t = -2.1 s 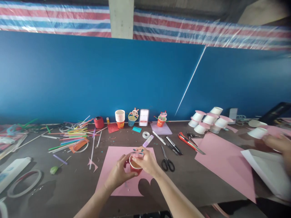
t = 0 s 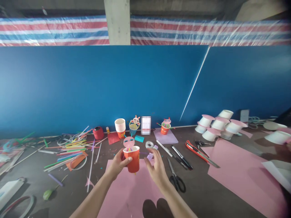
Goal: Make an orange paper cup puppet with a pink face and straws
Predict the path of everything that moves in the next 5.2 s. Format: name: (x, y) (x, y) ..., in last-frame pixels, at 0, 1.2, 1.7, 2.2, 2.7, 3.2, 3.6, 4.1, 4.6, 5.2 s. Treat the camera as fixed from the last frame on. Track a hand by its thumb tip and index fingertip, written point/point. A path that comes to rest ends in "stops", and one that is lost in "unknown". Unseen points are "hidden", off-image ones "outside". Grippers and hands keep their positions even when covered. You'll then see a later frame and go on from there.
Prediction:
orange paper cup puppet with pink face and straws: (132, 159) (137, 150) (136, 151) (133, 154) (136, 166) (134, 165) (132, 162) (132, 164) (134, 167) (133, 166)
right hand: (147, 157)/(148, 149) (142, 156)/(136, 152) (140, 155)/(135, 153) (138, 162)/(137, 161) (138, 156)/(138, 152) (132, 157)/(134, 152) (141, 163)/(138, 155) (138, 163)/(136, 157) (136, 159)/(135, 159) (142, 159)/(141, 161)

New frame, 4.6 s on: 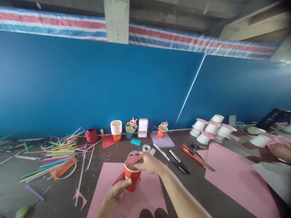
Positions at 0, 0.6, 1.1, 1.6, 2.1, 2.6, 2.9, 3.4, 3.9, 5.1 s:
orange paper cup puppet with pink face and straws: (132, 174) (131, 173) (130, 175) (129, 174) (129, 176) (131, 178) (137, 176) (147, 185) (144, 188) (136, 177)
left hand: (131, 180)/(136, 169) (129, 178)/(135, 169) (127, 179)/(135, 173) (124, 176)/(134, 172) (123, 177)/(135, 174) (127, 182)/(137, 176) (132, 180)/(134, 161) (134, 184)/(136, 168) (130, 171)/(131, 173) (129, 164)/(130, 156)
right hand: (134, 165)/(134, 165) (141, 164)/(140, 166) (144, 169)/(141, 170) (143, 167)/(138, 167) (140, 164)/(140, 165) (142, 164)/(139, 166) (147, 163)/(145, 168) (158, 164)/(154, 170) (156, 170)/(153, 175) (146, 165)/(143, 167)

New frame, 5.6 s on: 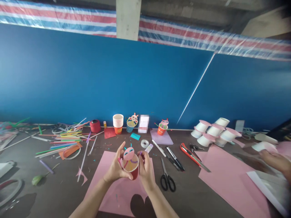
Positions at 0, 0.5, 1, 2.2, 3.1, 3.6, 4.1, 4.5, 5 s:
orange paper cup puppet with pink face and straws: (131, 166) (128, 159) (121, 152) (119, 149) (122, 153) (122, 154) (125, 155) stops
black-handled scissors: (166, 177) (166, 177) (166, 177) (139, 167) (138, 168) (139, 169) (141, 169) (140, 172) (141, 172)
left hand: (132, 178)/(123, 142) (126, 157)/(118, 135) (121, 150)/(124, 147) (116, 144)/(121, 143) (120, 148)/(125, 146) (121, 148)/(126, 147) (124, 149)/(129, 150) (123, 151)/(130, 152) (124, 150)/(132, 153)
right hand: (140, 155)/(138, 154) (131, 169)/(133, 152) (153, 171)/(155, 167) (145, 178)/(145, 168) (141, 172)/(145, 174) (141, 174)/(145, 176) (143, 175)/(146, 173) (140, 177)/(147, 178) (143, 177)/(148, 179)

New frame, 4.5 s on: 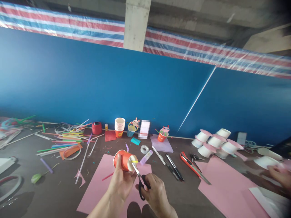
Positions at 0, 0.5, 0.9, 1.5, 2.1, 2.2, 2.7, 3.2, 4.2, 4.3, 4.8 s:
orange paper cup puppet with pink face and straws: (125, 160) (126, 160) (126, 169) (128, 173) (129, 169) (129, 170) (130, 173) (127, 190) (124, 202) (123, 202) (128, 192)
black-handled scissors: (140, 177) (141, 178) (147, 184) (147, 188) (145, 187) (147, 187) (149, 188) (151, 190) (153, 199) (152, 197) (155, 189)
right hand: (138, 184)/(146, 185) (142, 184)/(147, 186) (148, 194)/(154, 195) (152, 200)/(157, 200) (150, 195)/(154, 195) (154, 196)/(157, 196) (156, 197)/(159, 197) (158, 196)/(162, 195) outside/(163, 202) outside/(163, 201) (152, 204)/(165, 196)

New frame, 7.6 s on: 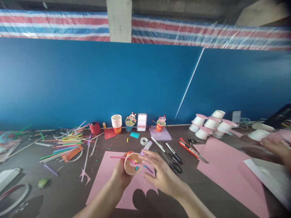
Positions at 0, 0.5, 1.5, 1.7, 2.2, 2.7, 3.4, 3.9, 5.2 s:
orange paper cup puppet with pink face and straws: (133, 163) (133, 155) (131, 155) (133, 154) (133, 157) (132, 163) (131, 163) (132, 165) (130, 165)
left hand: (130, 153)/(133, 154) (127, 157)/(127, 161) (125, 156)/(128, 161) (125, 154)/(130, 159) (125, 160)/(126, 145) (130, 165)/(129, 151) (129, 167)/(130, 155) (129, 165)/(131, 154) (128, 147)/(130, 151)
right hand: (146, 172)/(140, 157) (136, 163)/(136, 152) (135, 156)/(137, 151) (136, 155)/(139, 150) (137, 161)/(137, 148) (140, 155)/(139, 154) (138, 153)/(134, 153) (138, 153)/(134, 152) (135, 161)/(136, 149)

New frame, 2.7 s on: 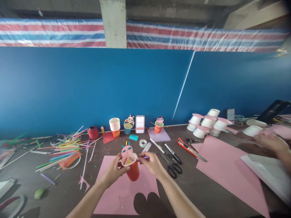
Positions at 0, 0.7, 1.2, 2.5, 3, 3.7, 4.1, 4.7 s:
orange paper cup puppet with pink face and straws: (131, 167) (130, 167) (131, 169) (129, 169) (130, 174) (134, 166) (133, 166) (129, 162)
left hand: (130, 168)/(128, 155) (128, 171)/(129, 159) (128, 168)/(130, 157) (126, 151)/(129, 154) (128, 154)/(129, 158) (123, 164)/(124, 161) (121, 158)/(125, 156) (123, 156)/(125, 153)
right hand: (139, 158)/(138, 157) (136, 156)/(133, 156) (137, 156)/(133, 155) (134, 164)/(135, 152) (133, 178)/(129, 161) (136, 164)/(132, 155) (133, 167)/(131, 156) (129, 168)/(129, 153)

